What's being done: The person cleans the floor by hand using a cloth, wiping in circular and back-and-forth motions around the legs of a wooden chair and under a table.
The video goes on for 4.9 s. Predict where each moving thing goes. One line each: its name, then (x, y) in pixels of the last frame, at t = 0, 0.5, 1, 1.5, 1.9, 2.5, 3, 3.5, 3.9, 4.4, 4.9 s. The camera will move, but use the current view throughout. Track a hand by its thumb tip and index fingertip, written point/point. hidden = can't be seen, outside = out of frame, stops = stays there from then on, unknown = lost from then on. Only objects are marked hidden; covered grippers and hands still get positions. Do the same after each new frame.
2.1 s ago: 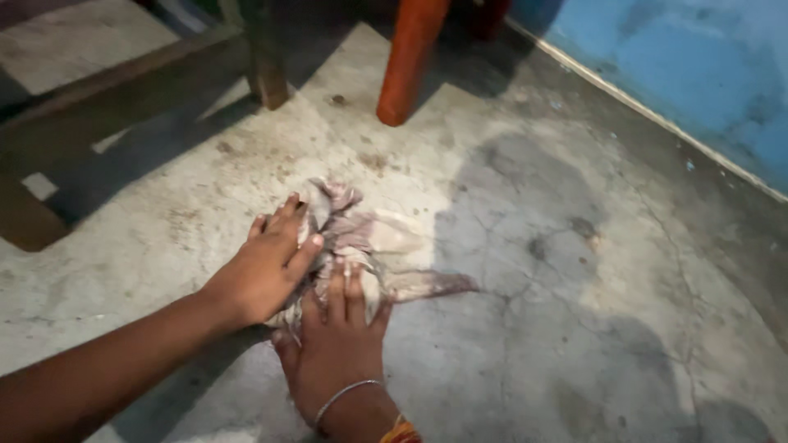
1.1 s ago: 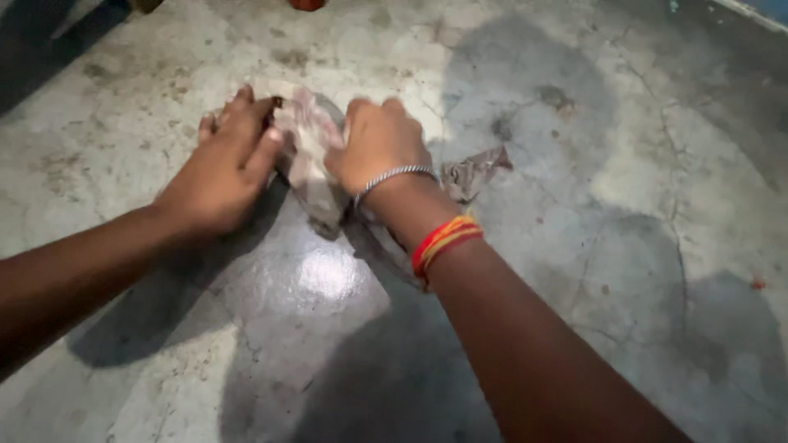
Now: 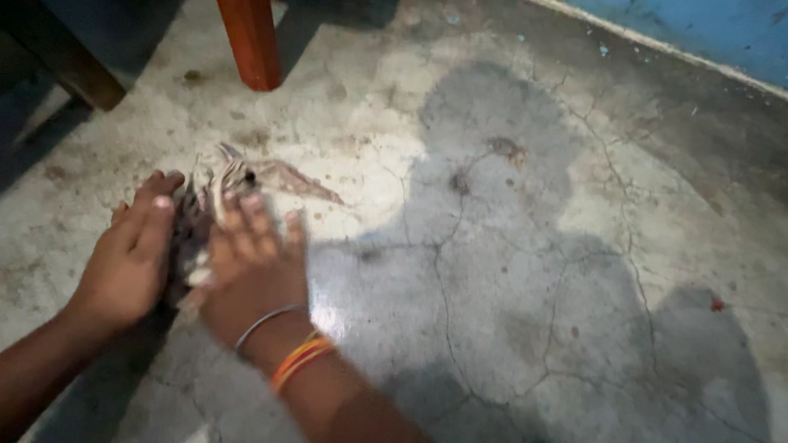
stained beige cleaning cloth: (222, 212) (354, 199) (188, 263) (477, 190) (184, 278) (488, 167) (208, 277) (421, 174) (231, 249) (415, 171) (245, 218)
left hand: (167, 195)/(178, 173) (160, 204)/(162, 172) (175, 182)/(185, 154) (218, 218)/(213, 179) (186, 204)/(183, 166) (193, 219)/(189, 177) (207, 226)/(207, 182) (209, 237)/(209, 189) (206, 243)/(202, 194) (198, 242)/(193, 194) (149, 242)/(146, 194)
right hand: (195, 283)/(218, 212) (322, 234)/(360, 154) (159, 316)/(188, 282) (438, 229)/(467, 187) (110, 372)/(141, 316) (456, 210)/(489, 177) (169, 366)/(197, 299) (379, 221)/(417, 183) (231, 323)/(234, 283) (365, 225)/(399, 185) (277, 274)/(264, 248)

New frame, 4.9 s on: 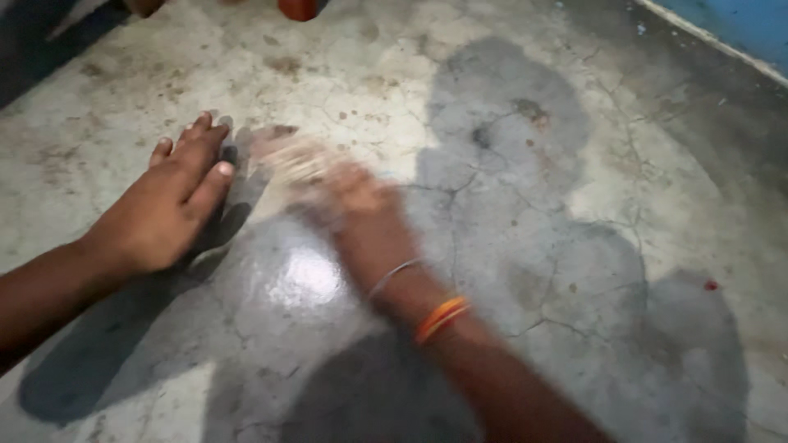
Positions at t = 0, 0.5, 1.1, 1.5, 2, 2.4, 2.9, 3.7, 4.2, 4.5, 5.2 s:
stained beige cleaning cloth: (305, 166) (370, 131) (480, 143) (233, 224) (461, 130) (190, 242) (212, 110) (436, 151) (478, 115) (624, 51) (480, 122)
left hand: (222, 171)/(220, 128) (193, 159)/(188, 125) (204, 164)/(200, 127) (237, 171)/(232, 129) (220, 180)/(216, 137) (198, 158)/(187, 120) (159, 157)/(149, 118) (297, 173)/(290, 129) (451, 155)/(434, 133) outside (405, 164)/(392, 117)
right hand: (328, 225)/(317, 199) (331, 181)/(352, 140) (458, 187)/(495, 149) (214, 297)/(229, 255) (427, 172)/(459, 146) (166, 300)/(173, 271) (198, 186)/(213, 120) (424, 195)/(441, 163) outside/(451, 32) outside (468, 186)/(441, 146)

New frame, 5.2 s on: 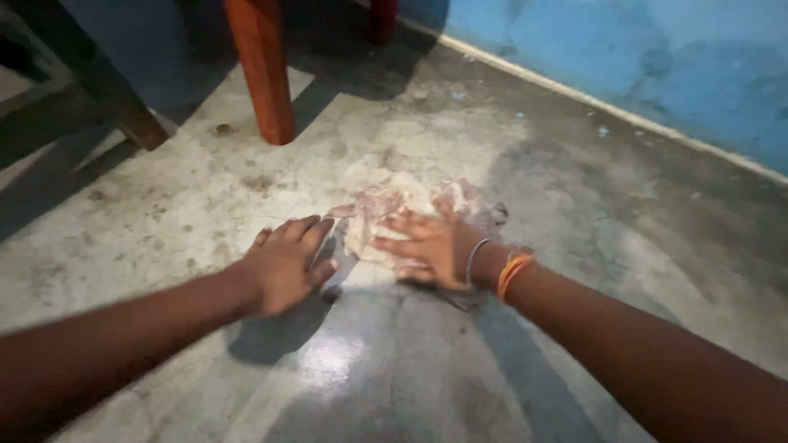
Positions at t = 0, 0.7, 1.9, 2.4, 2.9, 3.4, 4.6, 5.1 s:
stained beige cleaning cloth: (406, 215) (402, 225) (325, 263) (352, 230) (325, 276) (388, 188) (303, 244) (253, 224)
left hand: (334, 262)/(325, 218) (299, 260)/(287, 222) (277, 250)/(270, 214) (279, 246)/(267, 214) (278, 241)/(271, 217) (277, 238)/(266, 210) (267, 227)/(254, 196) (189, 218)/(187, 190)
right hand: (400, 275)/(375, 239) (349, 264)/(353, 233) (326, 312)/(304, 282) (332, 277)/(334, 232) (299, 332)/(293, 289) (349, 214)/(375, 176) (286, 309)/(284, 262) (202, 292)/(223, 263)

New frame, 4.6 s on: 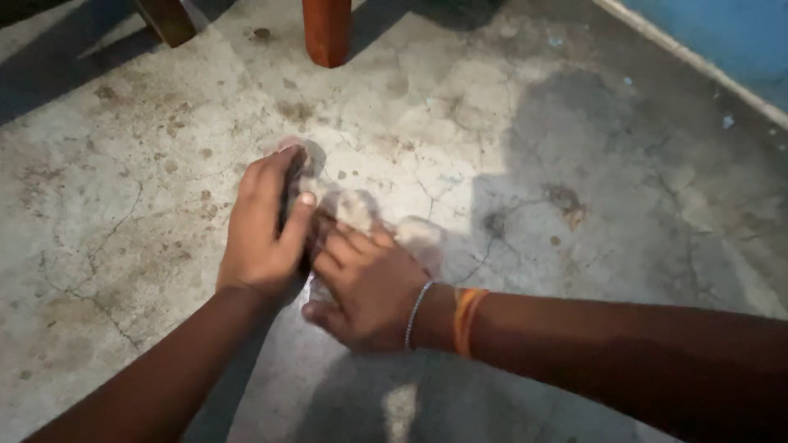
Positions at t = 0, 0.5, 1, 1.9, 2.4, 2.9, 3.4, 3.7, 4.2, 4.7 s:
stained beige cleaning cloth: (348, 221) (288, 188) (168, 205) (216, 122) (190, 77) (264, 56) (271, 23) (279, 1) (261, 3) (265, 5)
left hand: (308, 199)/(294, 151) (205, 171)/(205, 129) (65, 150)/outside (120, 119)/(110, 79) (107, 112)/(105, 71) (220, 60)/(217, 25) (210, 50)/(204, 13) (217, 47)/(217, 28) (220, 37)/(215, 5) (228, 12)/outside
right hand: (320, 305)/(322, 240) (216, 271)/(246, 233) (125, 203)/(137, 169) (164, 150)/(192, 88) (167, 126)/(191, 63) (221, 102)/(244, 48) (238, 35)/outside (240, 7)/outside (240, 27)/(247, 9) (260, 34)/(257, 13)

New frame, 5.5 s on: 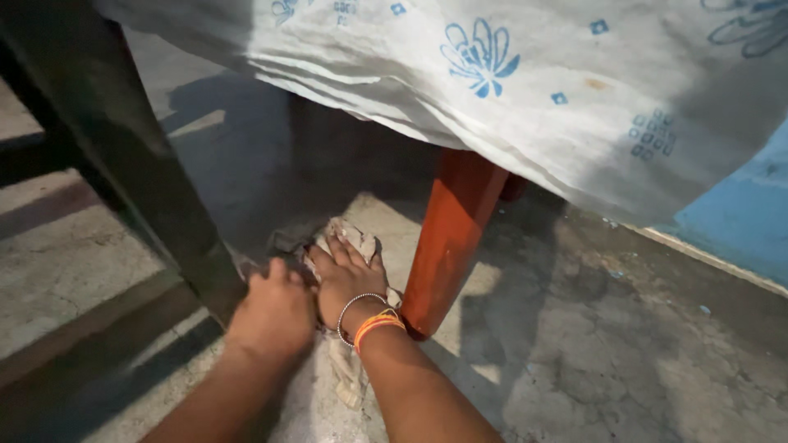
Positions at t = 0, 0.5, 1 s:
stained beige cleaning cloth: (339, 258) (355, 243) (305, 237)
left hand: (309, 291)/(297, 282) (329, 283)/(311, 259) (311, 279)/(283, 249)
right hand: (318, 285)/(314, 251) (332, 256)/(340, 223) (285, 271)/(282, 242)

